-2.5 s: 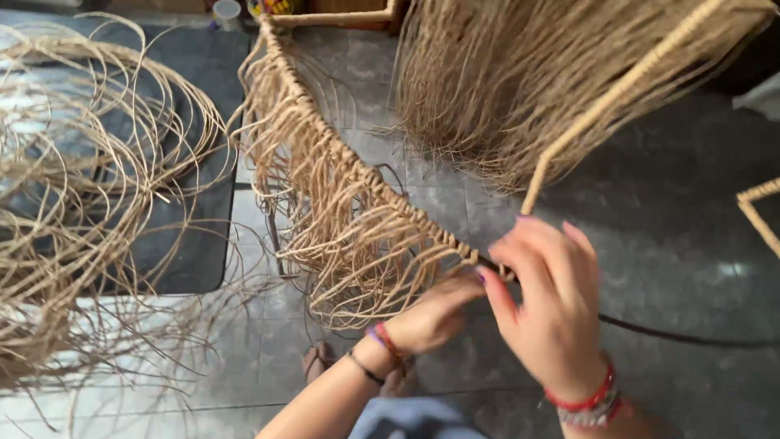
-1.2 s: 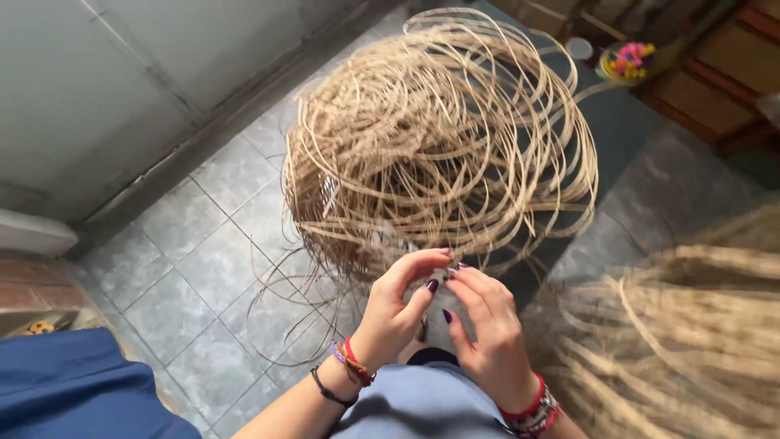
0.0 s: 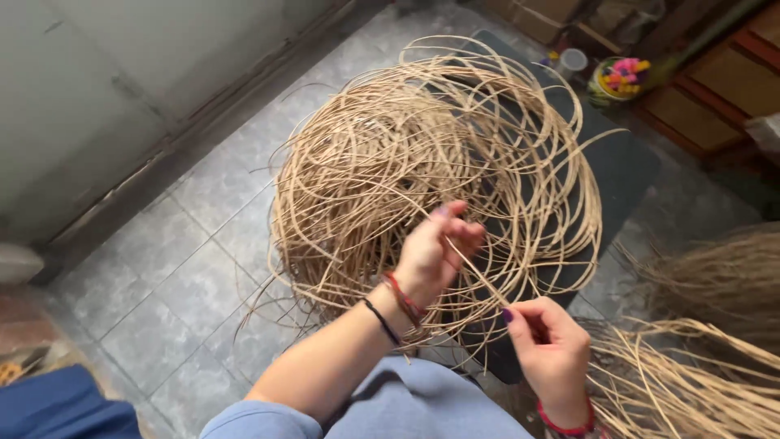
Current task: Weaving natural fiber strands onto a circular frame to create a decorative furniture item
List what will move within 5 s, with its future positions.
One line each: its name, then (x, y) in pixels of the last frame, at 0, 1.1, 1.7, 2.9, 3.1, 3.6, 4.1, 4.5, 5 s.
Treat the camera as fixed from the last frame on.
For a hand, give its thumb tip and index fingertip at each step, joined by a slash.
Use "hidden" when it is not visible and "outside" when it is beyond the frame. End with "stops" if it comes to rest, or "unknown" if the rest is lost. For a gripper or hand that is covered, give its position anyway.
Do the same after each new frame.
long tan fiber strand: (478, 273) (521, 290) (501, 292) (485, 319) (480, 322) (470, 326) (485, 291) (512, 298) (531, 315)
left hand: (457, 214)/(463, 213) (491, 245)/(524, 244) (487, 258)/(515, 277) (487, 263)/(503, 278) (480, 255)/(496, 271) (479, 267)/(500, 280) (496, 325)/(504, 342) (489, 299)/(506, 286) (507, 269)/(538, 282)
right hand: (510, 311)/(507, 313) (544, 329)/(535, 330) (538, 341)/(528, 316) (551, 379)/(520, 379) (510, 371)/(499, 382) (444, 368)/(450, 346) (487, 293)/(474, 310) (524, 312)/(504, 323) (553, 349)/(532, 350)

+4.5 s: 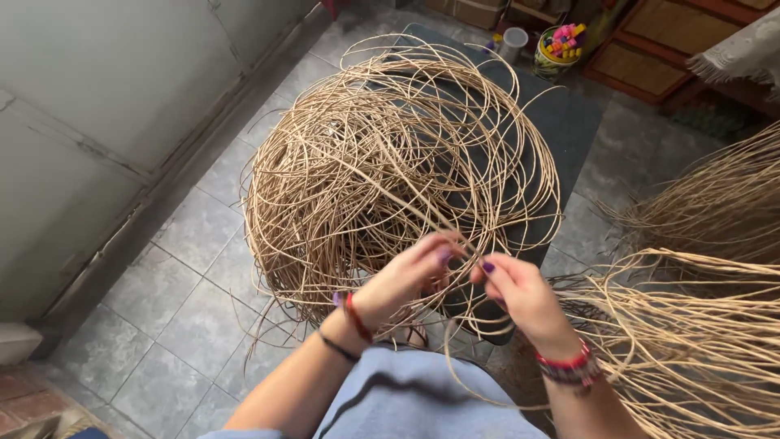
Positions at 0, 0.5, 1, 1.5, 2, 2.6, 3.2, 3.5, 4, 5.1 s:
long tan fiber strand: (469, 250) (485, 259) (572, 398) outside outside outside outside outside outside outside
left hand: (444, 254)/(461, 240) (449, 219)/(482, 226) (570, 378)/(555, 393) outside outside outside outside outside outside outside
right hand: (484, 262)/(469, 276) (515, 287)/(497, 294) (597, 427)/(577, 423) outside outside outside outside outside outside outside

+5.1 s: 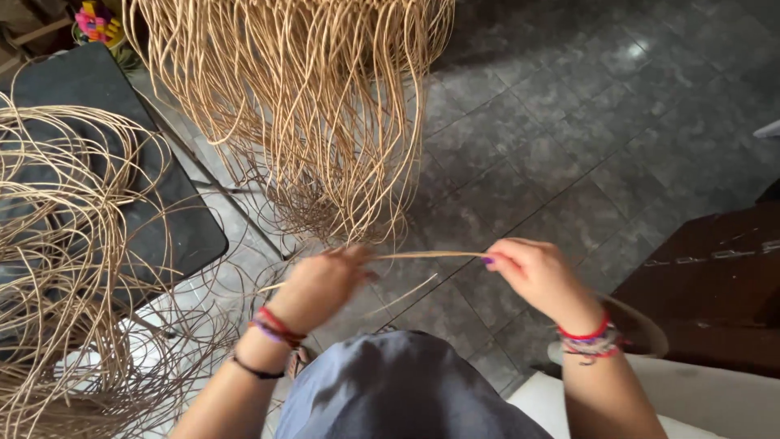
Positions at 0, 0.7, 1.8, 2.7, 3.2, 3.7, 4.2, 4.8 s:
long tan fiber strand: (433, 255) (444, 245) (442, 123) (422, 73) (445, 59) (442, 40) (432, 47) (404, 60)
left hand: (372, 278)/(370, 257) (443, 268)/(445, 240) (393, 137)/(395, 131) (447, 100)/(427, 108) (464, 110)/(450, 124) outside (390, 81)/(396, 10) (314, 63)/(325, 48)
right hand: (492, 261)/(489, 268) (452, 253)/(453, 258) (495, 123)/(492, 123) (410, 34)/(418, 42) (456, 68)/(437, 74) (455, 67)/(459, 46) (430, 73)/(428, 87) (405, 90)/(407, 103)

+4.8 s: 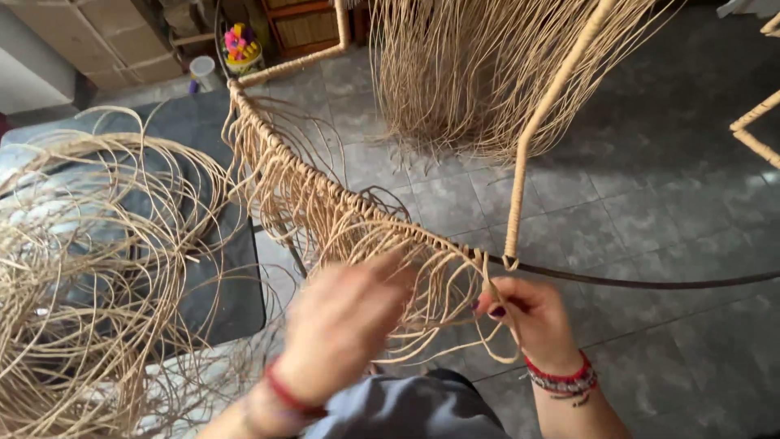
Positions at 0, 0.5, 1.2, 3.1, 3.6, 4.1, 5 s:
long tan fiber strand: (494, 299) (474, 278) (480, 287) (498, 286) (494, 292) (452, 301) (468, 269)
left hand: (394, 302)/(412, 287) (370, 260)/(353, 228) (350, 279)/(370, 257) (411, 134)/(435, 197) (461, 353)/(469, 390) (435, 379)/(440, 388) (434, 367)/(450, 355)
right hand: (485, 305)/(483, 313) (486, 305)/(484, 308) (489, 304)/(475, 300) (499, 329)/(506, 326) (476, 337)/(476, 313) (489, 281)/(497, 283) (399, 337)/(382, 330)

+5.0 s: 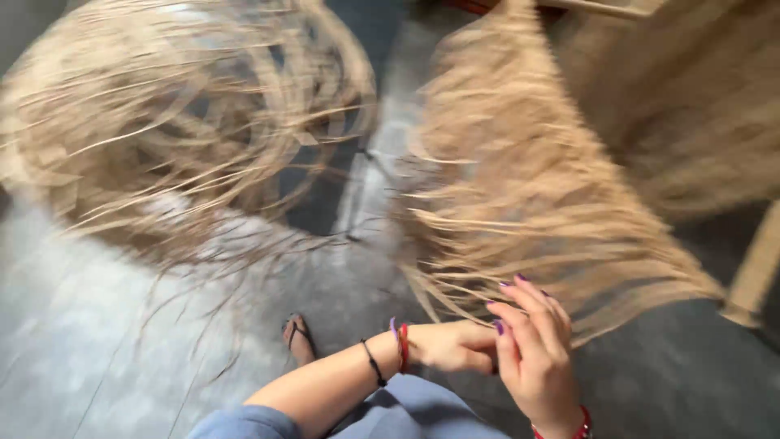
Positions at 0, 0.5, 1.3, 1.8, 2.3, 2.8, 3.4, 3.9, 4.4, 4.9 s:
long tan fiber strand: hidden hidden hidden (104, 47) (147, 103) (216, 124) (238, 112) (253, 116) (283, 134) (267, 129)
left hand: (487, 364)/(506, 363) (143, 275)/(165, 256) (55, 133)/(65, 112) (91, 116)/(131, 111) (152, 110)/(188, 122) (167, 82)/(179, 88) (303, 164)/(302, 179) (258, 122)/(272, 131) (240, 117)/(255, 112) (198, 77)/(208, 86)
right hand: (507, 324)/(490, 307) (195, 294)/(179, 264) (110, 117)/(88, 107) (108, 81)/(134, 96) (191, 117)/(196, 143) (267, 163)/(269, 170) (262, 113)/(249, 115) (309, 147)/(302, 143) (325, 149)/(321, 150) (334, 161)/(329, 166)

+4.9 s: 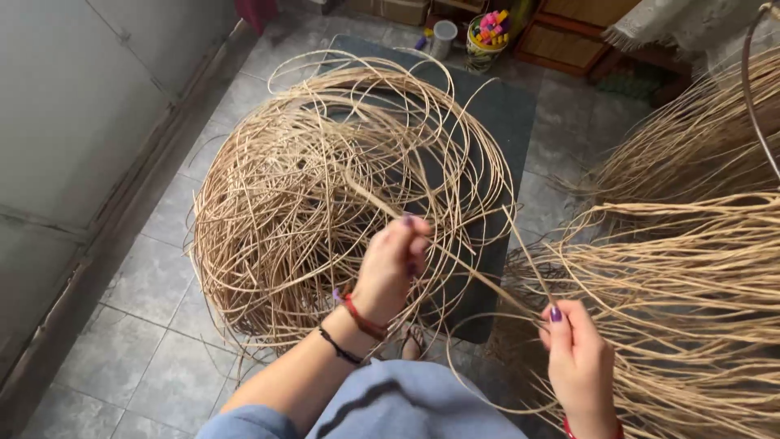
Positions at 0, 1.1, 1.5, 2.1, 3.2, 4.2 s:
long tan fiber strand: (487, 283) (484, 299) (526, 392) outside outside outside
left hand: (425, 236)/(436, 246) (487, 344)/(496, 326) (511, 370)/(511, 403) outside/(550, 434) outside outside
right hand: (553, 314)/(542, 315) (511, 311)/(500, 310) (567, 416)/(548, 410) outside outside outside

